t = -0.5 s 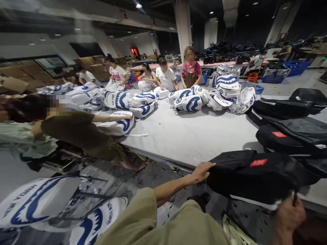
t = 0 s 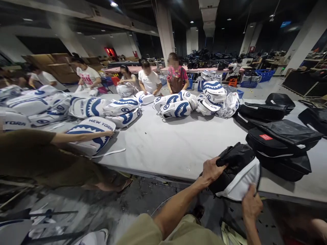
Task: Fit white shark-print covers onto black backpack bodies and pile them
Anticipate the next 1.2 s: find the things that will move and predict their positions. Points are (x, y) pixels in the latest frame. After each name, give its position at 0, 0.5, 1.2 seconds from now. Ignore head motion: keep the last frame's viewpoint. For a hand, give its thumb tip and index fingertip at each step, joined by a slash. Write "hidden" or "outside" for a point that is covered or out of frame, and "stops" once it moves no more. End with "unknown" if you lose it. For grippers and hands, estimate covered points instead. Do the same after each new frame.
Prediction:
black backpack with red label and white New York panel: (236, 174) (236, 179) (254, 244)
left hand: (226, 162)/(224, 159) (225, 156)/(222, 159) (288, 208)/(277, 205)
right hand: (254, 187)/(246, 192) (259, 202)/(263, 202) (285, 243)/(292, 234)

